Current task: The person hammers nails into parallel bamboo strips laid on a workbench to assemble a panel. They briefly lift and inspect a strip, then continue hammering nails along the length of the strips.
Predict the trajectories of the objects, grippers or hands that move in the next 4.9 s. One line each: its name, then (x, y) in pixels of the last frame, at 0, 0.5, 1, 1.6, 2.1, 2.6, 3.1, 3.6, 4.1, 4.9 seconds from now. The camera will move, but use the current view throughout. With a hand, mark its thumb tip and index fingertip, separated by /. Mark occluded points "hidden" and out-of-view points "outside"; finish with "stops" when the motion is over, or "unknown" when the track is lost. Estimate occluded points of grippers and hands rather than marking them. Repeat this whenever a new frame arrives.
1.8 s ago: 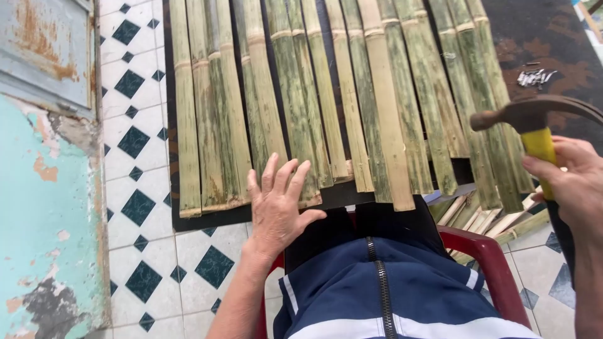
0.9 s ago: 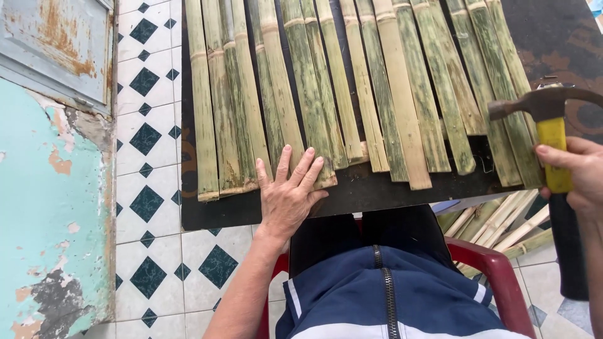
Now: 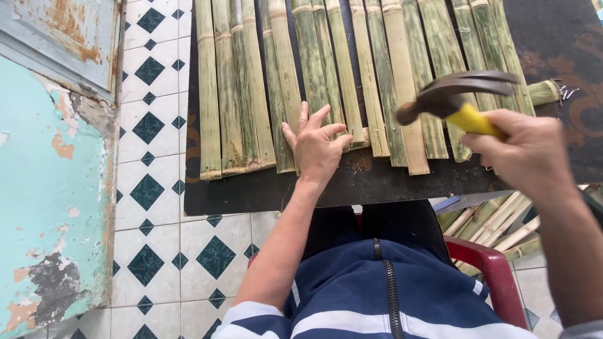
claw hammer with yellow and black handle: (504, 139) (443, 141) (440, 145) (443, 142) (442, 142) (442, 141) (441, 144) (440, 143) (453, 139) (449, 138)
left hand: (353, 135)/(346, 128) (358, 130)/(353, 129) (360, 128)/(354, 130) (358, 130)/(354, 132) (359, 131)/(353, 132) (359, 126)/(353, 130) (359, 127)/(353, 131) (359, 126)/(353, 132) (356, 139)/(364, 126) (361, 123)/(360, 116)
right hand: (466, 142)/(467, 126) (403, 137)/(406, 120) (400, 137)/(401, 122) (401, 136)/(402, 121) (398, 137)/(400, 121) (399, 137)/(399, 122) (398, 138)/(401, 124) (395, 138)/(399, 121) (407, 131)/(409, 111) (402, 132)/(404, 112)

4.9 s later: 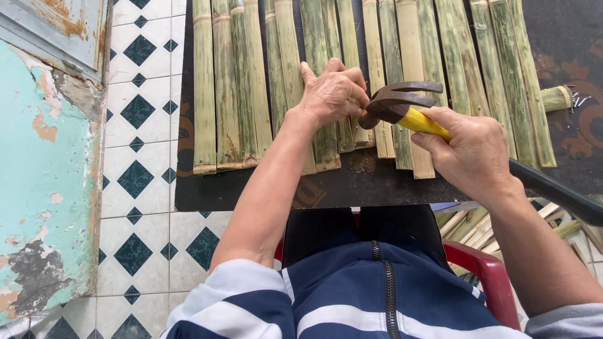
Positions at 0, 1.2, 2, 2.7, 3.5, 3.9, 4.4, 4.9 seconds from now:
claw hammer with yellow and black handle: (464, 144) (452, 144) (454, 145) (453, 147) (558, 110) (550, 103) (554, 97) (564, 93)
panel of parallel bamboo strips: (360, 35) (360, 35) (360, 35) (360, 35) (359, 22) (360, 23) (359, 25) (369, 24)
left hand: (368, 121)/(367, 114) (351, 115)/(367, 108) (369, 108)/(368, 116) (363, 105)/(362, 120) (210, 89)/(194, 97) (205, 97)/(199, 112) (208, 98)/(205, 106) (211, 95)/(199, 95)
right hand: (414, 134)/(416, 113) (402, 137)/(408, 122) (403, 139)/(414, 128) (403, 140)/(409, 129) (544, 71)/(540, 77) (537, 65)/(532, 76) (536, 58)/(537, 69) (547, 50)/(549, 56)

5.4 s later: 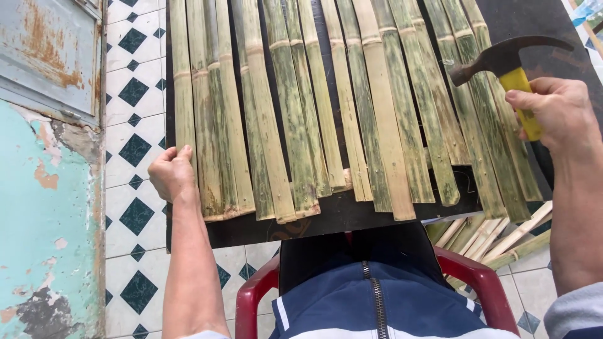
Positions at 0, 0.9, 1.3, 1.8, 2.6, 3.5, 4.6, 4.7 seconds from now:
claw hammer with yellow and black handle: (529, 125) (472, 180) (432, 185) (431, 183) (428, 181) (430, 177) (428, 176) (424, 174)
left hand: (189, 150)/(183, 150) (334, 184)/(329, 176) (338, 176)/(335, 174) (337, 173)/(334, 175) (339, 176)/(333, 177) (332, 198)/(342, 164) (334, 143)/(338, 124) (338, 134)/(341, 110)
right hand: (505, 93)/(512, 94) (421, 175)/(426, 169) (383, 180)/(399, 179) (383, 179)/(397, 177) (378, 178)/(389, 170) (383, 174)/(391, 165) (374, 173)/(397, 170) (371, 173)/(390, 167)

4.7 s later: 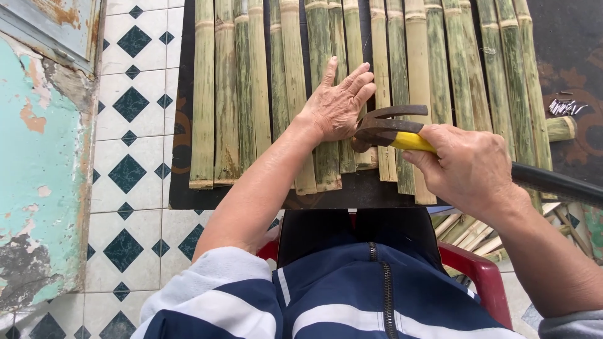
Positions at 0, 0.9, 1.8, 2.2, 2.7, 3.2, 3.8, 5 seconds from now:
left hand: (368, 110)/(373, 86) (379, 123)/(391, 87) (386, 120)/(391, 78) stops
right hand: (405, 152)/(425, 148) (399, 154)/(419, 149) (406, 146)/(414, 124) (403, 152)/(411, 134) (400, 155)/(407, 138) (400, 154)/(410, 141) (401, 154)/(409, 133) (398, 158)/(412, 150)

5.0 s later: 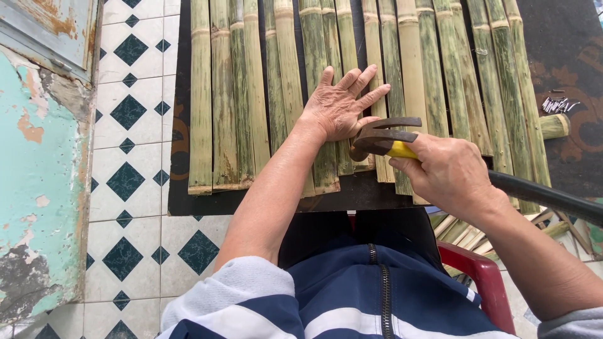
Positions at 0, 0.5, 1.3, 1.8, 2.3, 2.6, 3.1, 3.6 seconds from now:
claw hammer with yellow and black handle: (449, 167) (449, 165) (458, 159) (455, 164) (453, 168) (478, 167) (513, 106) (514, 108)
right hand: (395, 159)/(408, 151) (395, 157)/(411, 153) (400, 153)/(407, 132) (395, 157)/(399, 147) (391, 159)/(399, 147) (420, 141)/(428, 140) (486, 79)/(493, 51) outside

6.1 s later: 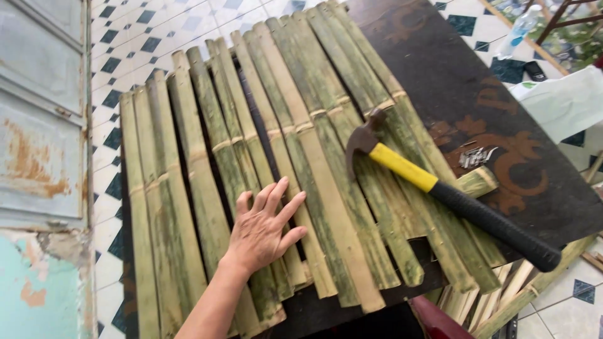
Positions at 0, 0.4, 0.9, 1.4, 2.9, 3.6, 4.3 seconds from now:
loose wide bamboo strip: hidden (266, 132) (258, 142) (262, 150) (260, 159) (243, 168) (206, 230)
left hand: (308, 231)/(303, 195) (299, 226)/(288, 195) (292, 221)/(280, 194) (289, 215)/(284, 202) (284, 211)/(280, 201) (285, 202)/(271, 179) (214, 331)/(224, 270)

